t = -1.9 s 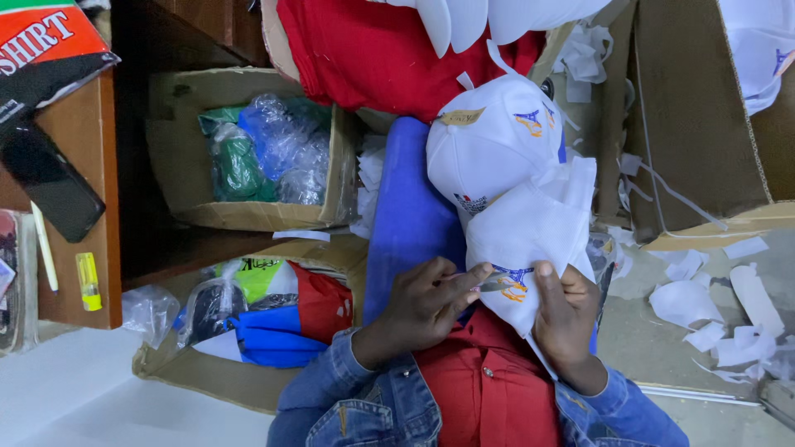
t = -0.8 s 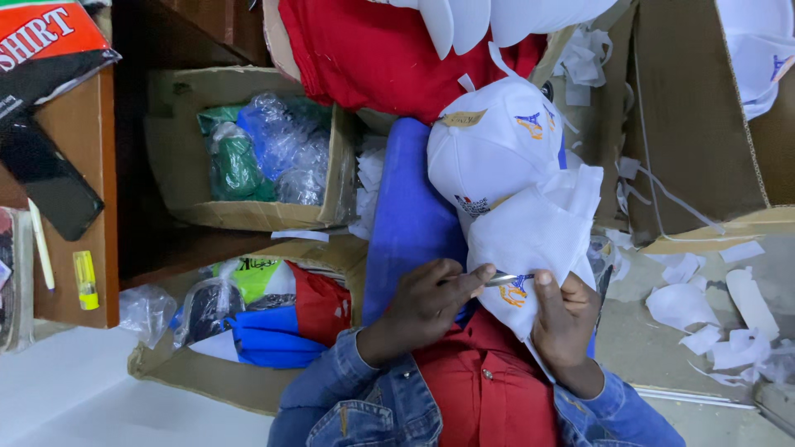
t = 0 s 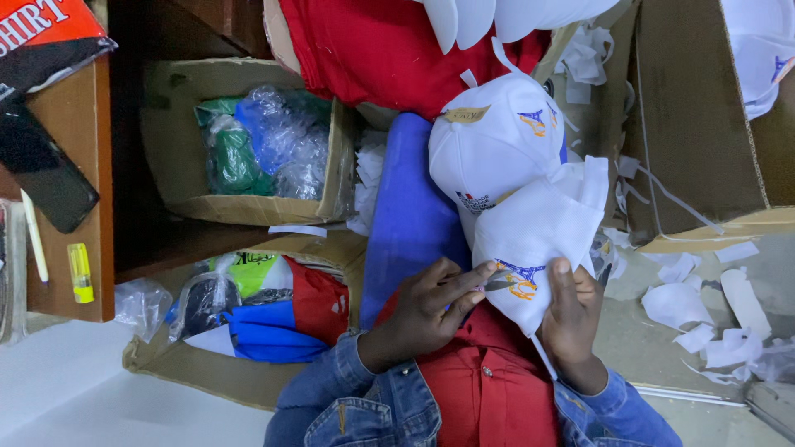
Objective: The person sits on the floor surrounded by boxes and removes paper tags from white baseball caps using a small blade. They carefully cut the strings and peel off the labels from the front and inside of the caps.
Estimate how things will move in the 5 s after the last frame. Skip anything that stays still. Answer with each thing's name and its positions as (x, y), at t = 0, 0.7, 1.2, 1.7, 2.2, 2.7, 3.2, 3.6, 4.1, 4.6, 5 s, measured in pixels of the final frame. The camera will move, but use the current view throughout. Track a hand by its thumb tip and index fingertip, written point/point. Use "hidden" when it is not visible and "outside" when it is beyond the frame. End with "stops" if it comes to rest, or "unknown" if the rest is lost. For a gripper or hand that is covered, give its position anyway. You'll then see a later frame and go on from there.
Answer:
white baseball cap with embroidered logo: (537, 242) (537, 243) (538, 244) (537, 242) (536, 246) (531, 240) (531, 253) (533, 267) (578, 277) (547, 283) (510, 276)
small metal thread snips: (497, 282) (500, 276) (499, 273) (469, 292) (483, 316) (499, 342) (469, 281) (441, 234) (474, 244) hidden hidden
left hand: (479, 295)/(489, 264) (484, 289)/(491, 267) (482, 287)/(490, 265) (489, 294)/(494, 290) (447, 254)/(454, 216) (496, 331)/(530, 302) (498, 291)/(477, 213) (478, 261)/(492, 230) (499, 255)/(499, 243) (474, 292)/(469, 262) (507, 304)/(515, 295)
right hand: (562, 263)/(538, 266) (561, 263)/(536, 273) (560, 263)/(535, 263) (561, 246)/(538, 264) (564, 245)/(541, 267) (568, 257)/(548, 282) (511, 284)/(484, 279) (495, 300)/(489, 255) (530, 271)/(549, 282) (496, 291)/(498, 271) (479, 283)/(478, 270)

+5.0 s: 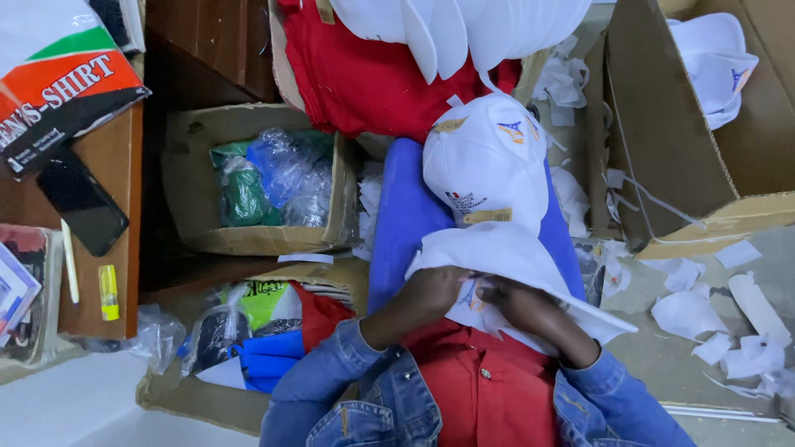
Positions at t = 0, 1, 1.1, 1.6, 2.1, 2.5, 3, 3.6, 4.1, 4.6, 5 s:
white baseball cap with embroidered logo: (503, 273) (488, 281) (488, 280) (490, 265) (487, 270) (484, 275) (484, 272) (484, 273) (484, 282) (475, 274) (472, 273)
thin white paper strip: hidden hidden hidden hidden hidden hidden hidden hidden hidden (432, 255) (367, 211)
left hand: (499, 293)/(507, 288) (458, 302)/(457, 304) (462, 310)/(453, 307) (475, 288)/(457, 302) (462, 282)/(457, 283) (456, 294)/(454, 289) (464, 285)/(461, 290) (467, 297)/(456, 299) (462, 311)/(450, 312) (409, 265)/(406, 262) (374, 258)/(386, 227)
right hand: (476, 284)/(476, 274) (465, 305)/(458, 302) (471, 307)/(464, 313) (469, 283)/(474, 300) (479, 308)/(479, 282) (454, 305)/(459, 274) (463, 300)/(462, 288) (462, 302)/(463, 301) (461, 312)/(454, 301) (471, 297)/(466, 289) (465, 300)/(465, 300)

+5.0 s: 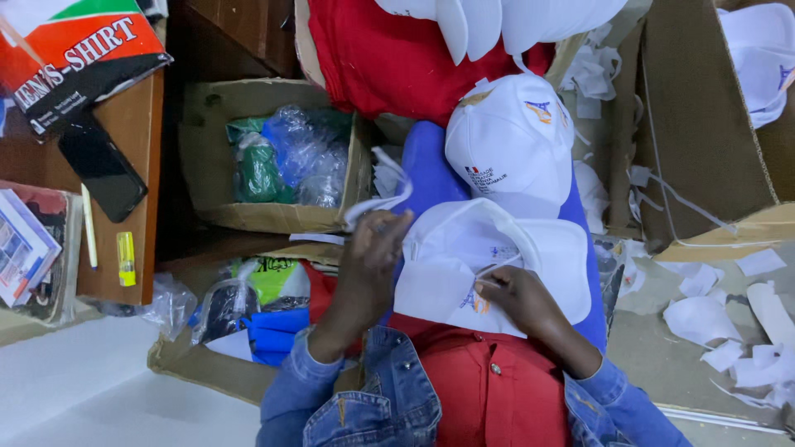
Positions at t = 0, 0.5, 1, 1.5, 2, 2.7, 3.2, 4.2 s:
white baseball cap with embroidered logo: (489, 264) (497, 266) (503, 256) (495, 264) (494, 276) (519, 264) (625, 262) (506, 261)
small metal thread snips: (475, 285) (477, 278) (486, 297) (458, 278) (471, 293) (484, 273) (482, 256) (475, 218)
thin white paper strip: (388, 194) (432, 183) stops
white backing paper piece: hidden hidden hidden hidden hidden (468, 304) (404, 331) (387, 284)
left hand: (395, 242)/(407, 211) (478, 293)/(459, 290) (473, 290)/(473, 292) (471, 283)/(450, 292) (478, 312)/(466, 307) (498, 281)/(487, 283) (428, 323)/(412, 321) (476, 220)/(477, 228)
right hand: (481, 291)/(480, 291) (476, 288)/(470, 292) (475, 282)/(470, 282) (476, 279)/(472, 289) (476, 299)/(487, 324) (519, 275)/(508, 282) (581, 261)/(574, 280) (543, 267)/(548, 288)

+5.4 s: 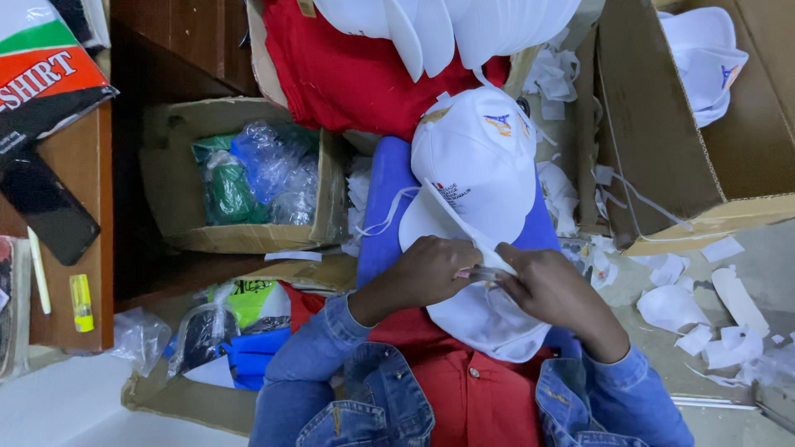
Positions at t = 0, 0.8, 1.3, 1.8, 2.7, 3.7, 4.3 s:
white baseball cap with embroidered logo: (478, 279) (500, 246) (732, 124) (758, 114) (698, 153) stops
white baseball cap with embroidered logo: (475, 158) (475, 158) (475, 158) (471, 166) (430, 156) (486, 227) (490, 235)
small metal thread snips: (482, 273) (409, 306) (432, 217) (491, 260) (433, 296) (476, 263) (479, 272)
left hand: (477, 274)/(470, 271) (440, 316)/(434, 318) (425, 229)/(436, 213) (477, 248)/(488, 222) (411, 264)/(420, 243) (476, 276)/(482, 243) (477, 279)/(481, 256)
right hand: (503, 279)/(495, 253) (553, 247)/(545, 246) (761, 172)/(758, 164) outside (541, 179)/(503, 180) (520, 254)/(505, 266) (517, 258)/(498, 278)

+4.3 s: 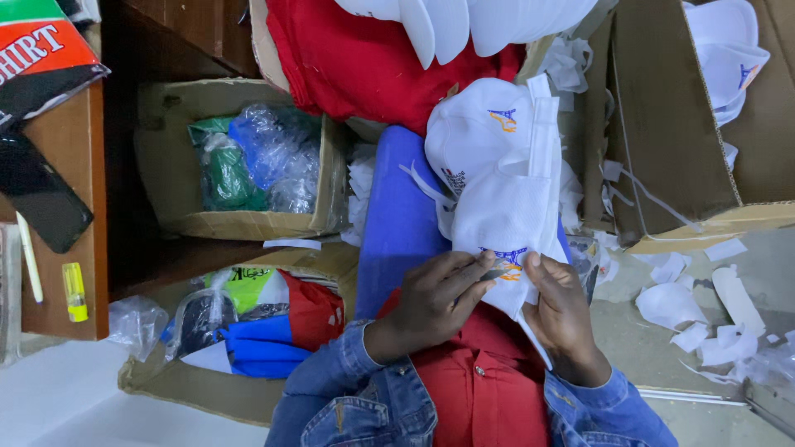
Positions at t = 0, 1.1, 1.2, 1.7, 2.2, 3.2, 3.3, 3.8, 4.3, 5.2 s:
white baseball cap with embroidered logo: (504, 233) (511, 236) (511, 236) (512, 233) (515, 233) (514, 235) (515, 235) (516, 234) (512, 234) (482, 266)
small metal thread snips: (493, 273) (493, 263) (495, 262) (491, 274) (491, 273) (487, 266) (487, 266) (493, 288) (465, 271) (453, 265)
left hand: (491, 281)/(497, 256) (482, 271)/(492, 254) (482, 271)/(492, 254) (488, 284)/(493, 257) (489, 282)/(493, 257) (482, 273)/(491, 256) (482, 272)/(492, 256) (490, 292)/(493, 271) (476, 269)/(485, 250) (455, 262)/(467, 239)
right hand: (531, 258)/(510, 278) (532, 268)/(512, 276) (535, 269)/(515, 276) (533, 253)/(506, 265) (533, 254)/(505, 263) (529, 250)/(505, 260) (530, 250)/(505, 257) (539, 248)/(516, 241) (510, 270)/(510, 254) (465, 281)/(481, 264)

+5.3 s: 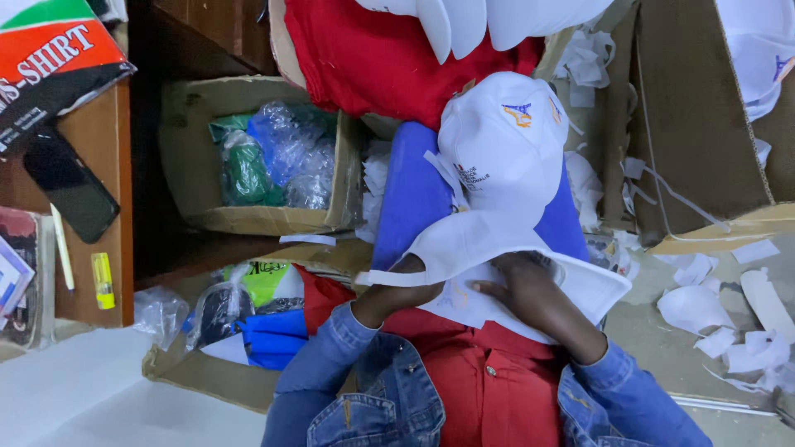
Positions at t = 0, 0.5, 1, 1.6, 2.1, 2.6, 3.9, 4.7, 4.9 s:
white baseball cap with embroidered logo: (494, 263) (512, 254) (508, 269) (491, 265) (494, 256) (513, 220) (504, 249) (504, 240) (519, 252)
small metal thread snips: (466, 261) (460, 258) (453, 274) (448, 271) hidden hidden (472, 261) (459, 265) (481, 286)
white backing paper piece: hidden hidden hidden hidden (474, 330) (410, 303) (394, 275) hidden hidden
left hand: (470, 262)/(478, 242) (470, 268)/(475, 264) (494, 272)/(484, 280) (468, 292)/(463, 286) (480, 327)/(473, 317) (407, 302)/(425, 278) (486, 268)/(477, 269) (481, 259)/(472, 269) (500, 278)/(492, 286)
right hand: (468, 282)/(486, 260) (495, 281)/(494, 278) (467, 289)/(471, 283) (472, 288)/(465, 274) (480, 271)/(478, 267) (524, 238)/(521, 238) (492, 256)/(492, 261) (544, 291)/(551, 295) (525, 291)/(536, 310)

